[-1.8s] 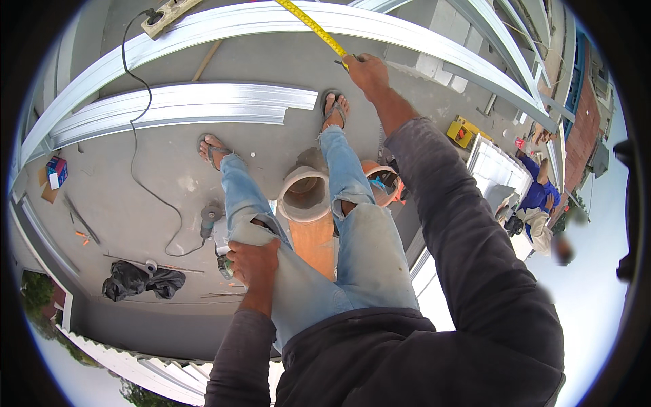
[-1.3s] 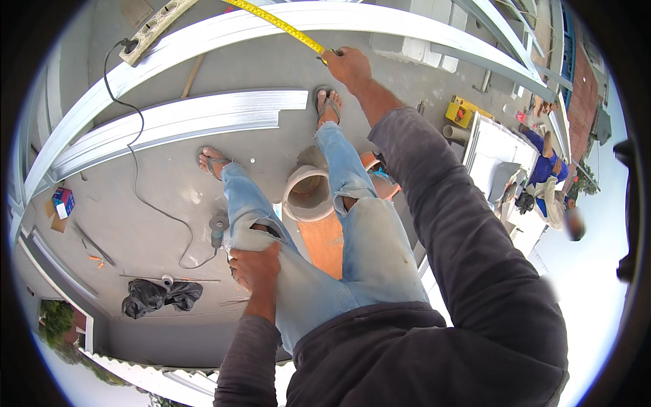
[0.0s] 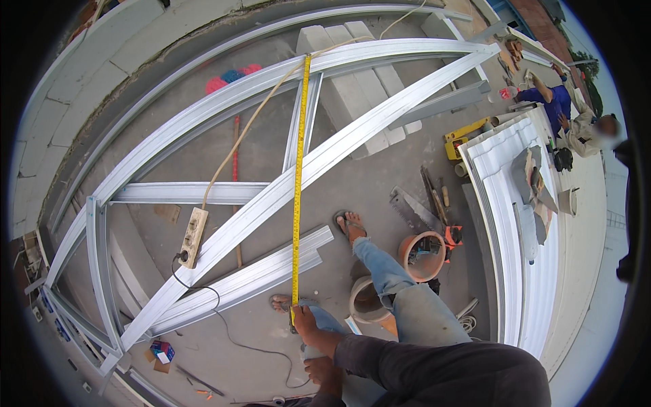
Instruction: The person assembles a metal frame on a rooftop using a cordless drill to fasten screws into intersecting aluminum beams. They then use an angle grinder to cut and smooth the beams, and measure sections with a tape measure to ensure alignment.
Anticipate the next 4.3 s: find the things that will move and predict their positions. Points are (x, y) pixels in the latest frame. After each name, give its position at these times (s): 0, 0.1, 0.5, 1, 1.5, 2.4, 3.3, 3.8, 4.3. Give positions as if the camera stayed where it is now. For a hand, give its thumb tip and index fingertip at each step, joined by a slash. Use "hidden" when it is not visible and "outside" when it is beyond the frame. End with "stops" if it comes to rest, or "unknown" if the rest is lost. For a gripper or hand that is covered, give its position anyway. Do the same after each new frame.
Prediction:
yellow tape measure: (295, 313) (296, 312) (294, 304) (289, 301) (287, 298) (281, 295) (287, 294) stops
left hand: (330, 353)/(307, 366) (333, 355)/(308, 367) (331, 356)/(308, 368) (329, 362)/(307, 369) (332, 361)/(305, 369) (327, 367)/(305, 370) (328, 358)/(302, 367) (319, 362)/(302, 367) (322, 362)/(302, 367)
right hand: (294, 304)/(295, 311) (295, 302)/(297, 308) (295, 292)/(292, 299) (291, 289)/(289, 296) (288, 288)/(286, 296) (281, 285)/(280, 294) (289, 282)/(289, 291) stops

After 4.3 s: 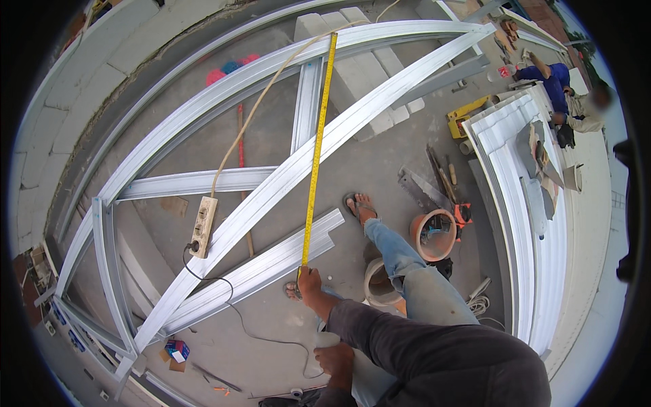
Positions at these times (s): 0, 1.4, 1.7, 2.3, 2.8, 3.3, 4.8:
yellow tape measure: (302, 276) (363, 261) (325, 271) (313, 213) (303, 182) (284, 198) (343, 260)
left hand: (340, 348)/(321, 354) (336, 338)/(313, 333) (335, 266)/(317, 265) (324, 217)/(316, 228) (313, 182)/(310, 198) (293, 197)/(292, 216) (350, 257)/(344, 267)
right hand: (303, 265)/(301, 274) (363, 247)/(358, 252) (322, 257)/(319, 260) (321, 96)/(321, 97) (321, 56)/(326, 60) (311, 52)/(315, 56) (387, 185)/(390, 180)

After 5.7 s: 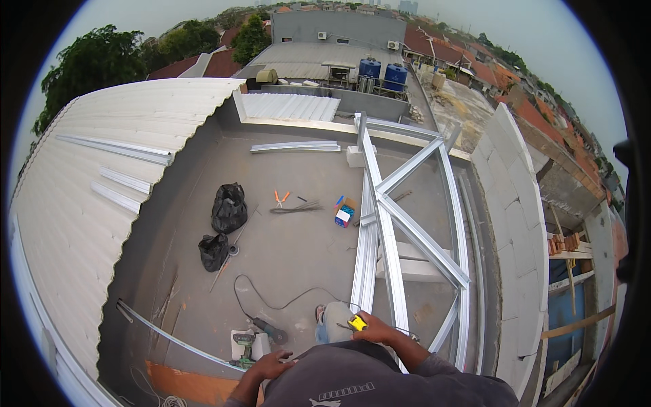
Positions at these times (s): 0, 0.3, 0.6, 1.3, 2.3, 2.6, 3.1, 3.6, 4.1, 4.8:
yellow tape measure: (357, 323) (346, 286) (345, 232) (331, 194) (241, 206) (261, 242) (316, 283) (301, 334) (304, 345) (302, 321)
silver metal channel beam: (359, 273) (359, 273) (359, 273) (359, 273) (359, 273) (359, 273) (365, 290) (354, 279) (342, 226) (318, 247)
left hand: (298, 361)/(291, 351) (277, 314)/(275, 318) (265, 237)/(265, 244) (293, 168)/(296, 168) (260, 169)/(259, 167) (307, 207)/(310, 207) (357, 240)/(366, 240) (349, 235)/(356, 232) (333, 220)/(339, 219) (295, 192)/(295, 191)
right hand: (350, 337)/(351, 320) (346, 297)/(342, 291) (346, 239)/(339, 240) (320, 190)/(330, 195) (244, 202)/(244, 206) (264, 233)/(263, 240) (313, 278)/(317, 289) (302, 328)/(296, 340) (307, 340)/(302, 345) (304, 315)/(301, 323)

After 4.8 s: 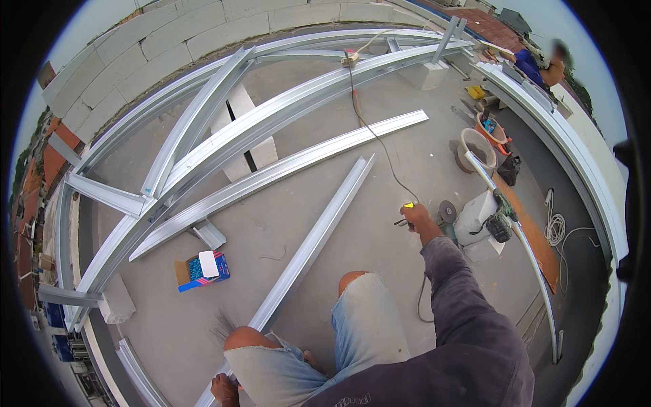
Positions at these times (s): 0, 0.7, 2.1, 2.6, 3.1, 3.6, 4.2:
yellow tape measure: (409, 209) (321, 278) (253, 337) (260, 322) (252, 328) (239, 348) (244, 350)
silver metal channel beam: (283, 285) (303, 269) stops
green corded angle grinder: (449, 221) (449, 221) (449, 221) (449, 221) (447, 229) (441, 221) (352, 216)
left hand: (228, 379)/(226, 380) (247, 328)/(241, 323) (260, 336)/(250, 343) (268, 320)/(256, 326) (257, 323)/(243, 333) (243, 343)/(228, 349) (251, 345)/(232, 346)
right hand: (401, 211)/(410, 211) (322, 266)/(319, 268) (394, 200)/(400, 193) (404, 213)/(408, 202) (444, 247)/(452, 239) (437, 228)/(438, 227) (359, 209)/(349, 206)

